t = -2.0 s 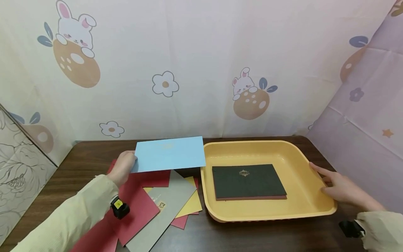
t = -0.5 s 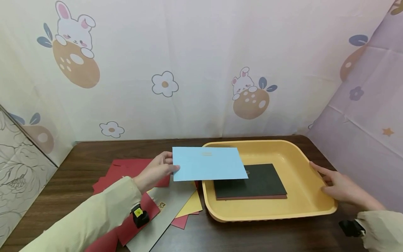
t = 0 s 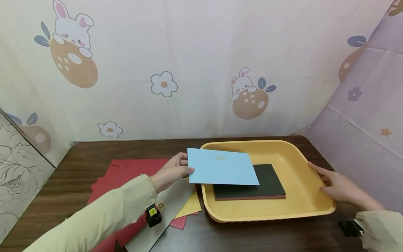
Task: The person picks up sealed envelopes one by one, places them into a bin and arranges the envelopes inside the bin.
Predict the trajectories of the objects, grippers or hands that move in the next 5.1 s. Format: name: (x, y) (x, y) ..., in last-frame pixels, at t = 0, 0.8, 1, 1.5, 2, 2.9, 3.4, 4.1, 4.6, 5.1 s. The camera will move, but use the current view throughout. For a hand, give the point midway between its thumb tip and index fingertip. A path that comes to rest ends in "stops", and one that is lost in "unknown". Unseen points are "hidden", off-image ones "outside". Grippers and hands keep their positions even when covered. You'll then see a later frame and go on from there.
light blue envelope: (222, 167) (243, 171) (246, 173) (247, 175) (248, 177) (248, 180) stops
left hand: (199, 165) (220, 166) (224, 166) (226, 168) (221, 166) (223, 170) (218, 169) (187, 176) (160, 183) (146, 188)

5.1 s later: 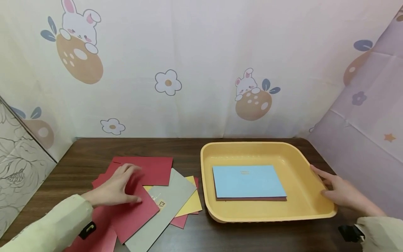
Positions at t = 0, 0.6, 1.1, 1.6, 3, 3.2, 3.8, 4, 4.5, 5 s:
red envelope: (130, 207) (131, 203) (137, 197) (142, 193) (150, 190) (150, 190) (150, 190) (150, 189) (150, 189) (152, 186)
left hand: (147, 186) (134, 193) (141, 191) (148, 188) (135, 186) (136, 190) (132, 188) (129, 183) (126, 177) (123, 175)

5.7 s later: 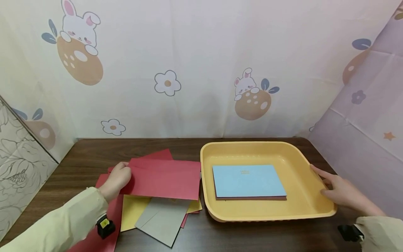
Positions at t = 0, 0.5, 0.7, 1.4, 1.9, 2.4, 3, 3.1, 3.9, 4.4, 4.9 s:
red envelope: (162, 178) (180, 179) (188, 176) (222, 173) (240, 173) (247, 175) (250, 178) (251, 178) (249, 182) stops
left hand: (134, 168) (151, 168) (159, 167) (194, 166) (215, 164) (227, 165) (223, 164) (223, 163) (226, 168) (226, 170) (201, 162)

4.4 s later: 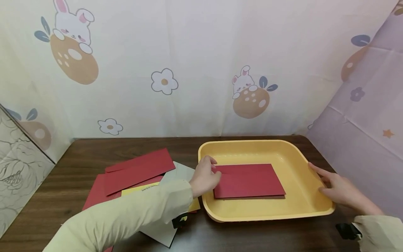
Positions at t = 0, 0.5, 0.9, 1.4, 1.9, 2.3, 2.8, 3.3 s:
left hand: (225, 169) (199, 161) (167, 168) (132, 169) (126, 174) (129, 174) (130, 173) (122, 177)

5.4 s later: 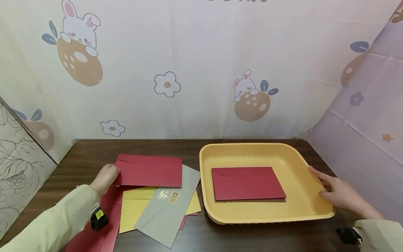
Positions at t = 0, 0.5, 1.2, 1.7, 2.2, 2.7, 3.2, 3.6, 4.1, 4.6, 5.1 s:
red envelope: (149, 171) (157, 168) (178, 172) (195, 171) (219, 167) (235, 171) (245, 175) (248, 177) (248, 180) stops
left hand: (122, 170) (131, 171) (151, 175) (168, 173) (193, 169) (213, 169) (226, 171) (230, 172) (222, 168) stops

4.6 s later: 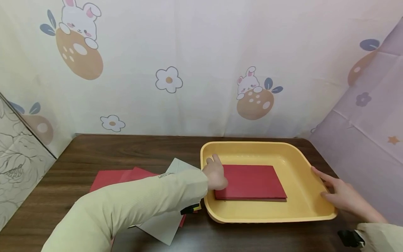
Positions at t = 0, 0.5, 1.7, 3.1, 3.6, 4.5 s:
gray envelope with gold emblem: (165, 220) (165, 220) (165, 220) (166, 192) (164, 186) (162, 180)
left hand: (226, 170) (225, 169) (176, 198) (166, 197) (164, 188) (155, 177)

